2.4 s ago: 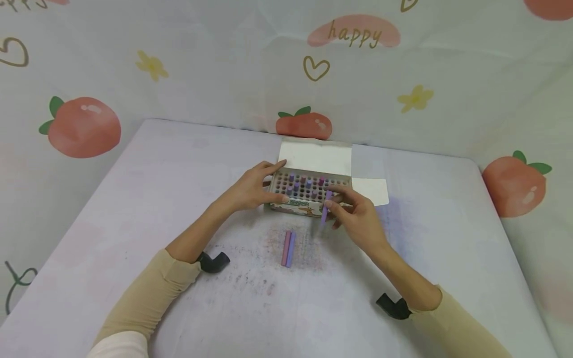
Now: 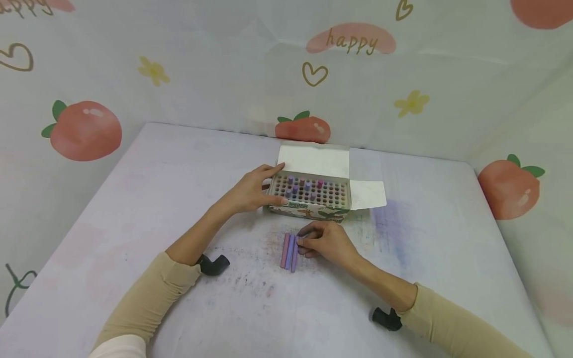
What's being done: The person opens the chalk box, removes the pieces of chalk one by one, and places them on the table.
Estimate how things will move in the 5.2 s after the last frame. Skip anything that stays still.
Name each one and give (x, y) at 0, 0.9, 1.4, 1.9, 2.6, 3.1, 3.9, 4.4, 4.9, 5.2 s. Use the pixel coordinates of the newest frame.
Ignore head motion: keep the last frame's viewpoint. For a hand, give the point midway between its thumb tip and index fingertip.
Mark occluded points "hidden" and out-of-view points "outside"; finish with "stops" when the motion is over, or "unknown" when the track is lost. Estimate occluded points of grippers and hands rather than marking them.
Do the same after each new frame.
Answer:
right hand: (296, 242) (302, 233) (319, 201) (326, 181) (321, 183) (316, 189) (317, 184) (319, 177) (322, 171) (324, 171)

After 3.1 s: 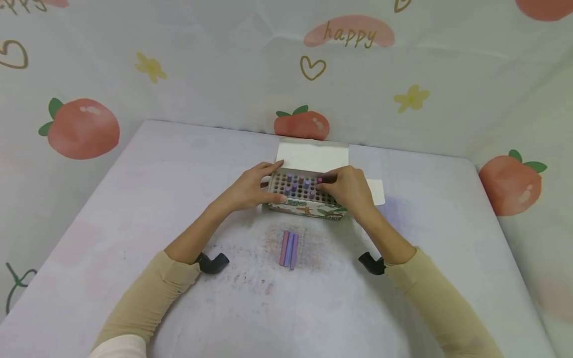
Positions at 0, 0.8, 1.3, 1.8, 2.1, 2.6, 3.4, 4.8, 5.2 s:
magenta chalk stick: (319, 181) (320, 178) (321, 175) (323, 173) (323, 175) (321, 187) (314, 214) (298, 252) (298, 252)
right hand: (315, 184) (316, 180) (318, 173) (320, 167) (323, 167) (325, 172) (315, 200) (299, 240) (299, 241)

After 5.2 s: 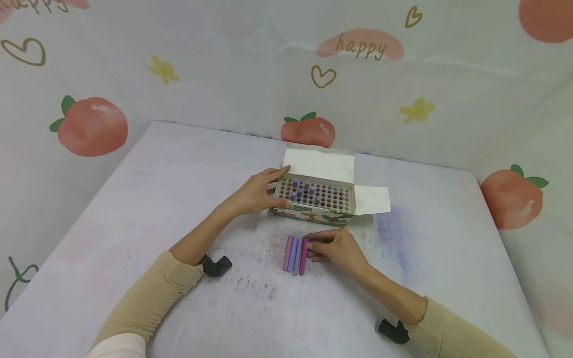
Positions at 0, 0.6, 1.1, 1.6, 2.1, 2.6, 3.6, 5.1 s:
mauve chalk stick: (317, 202) (317, 202) (317, 202) (317, 202) (317, 202) (317, 202) (318, 199) (325, 191)
right hand: (304, 245) (306, 242) (312, 229) (315, 212) (320, 197) (317, 200) (315, 203) (326, 181)

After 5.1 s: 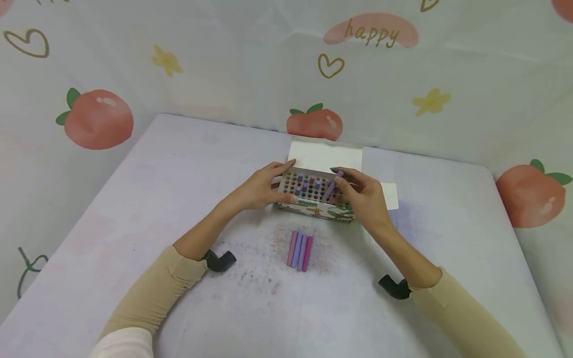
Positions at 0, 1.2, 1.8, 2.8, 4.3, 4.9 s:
mauve chalk stick: (331, 187) (328, 227) (320, 242) (313, 254) stops
right hand: (333, 176) (327, 213) (318, 227) (316, 241) (324, 214) (328, 191)

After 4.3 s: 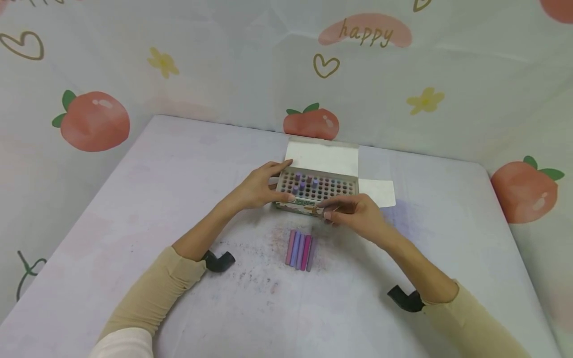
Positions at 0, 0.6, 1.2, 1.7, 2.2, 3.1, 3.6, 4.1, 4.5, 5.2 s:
blue-violet chalk stick: (315, 183) (315, 183) (315, 183) (315, 183) (315, 184) (318, 175) (323, 173) (329, 181) (331, 193) (327, 224)
right hand: (321, 213) (325, 190) (320, 181) (314, 185) (312, 188) (316, 173) (325, 166) (330, 170) (332, 183) (326, 211)

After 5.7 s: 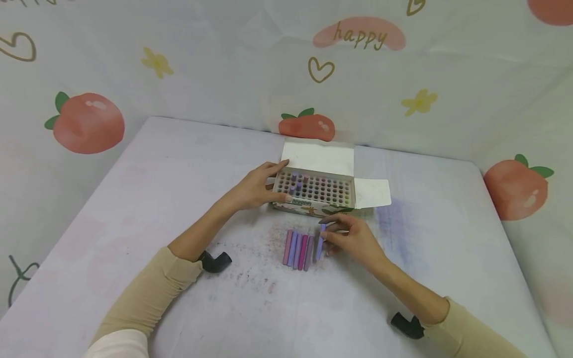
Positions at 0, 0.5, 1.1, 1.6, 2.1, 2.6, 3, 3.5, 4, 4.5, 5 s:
blue-violet chalk stick: (321, 242) (318, 251) (313, 255) stops
right hand: (320, 231) (318, 241) (316, 242) (316, 238) (317, 218) (316, 196) (313, 182) (308, 178) (304, 180) (303, 182) (306, 178)

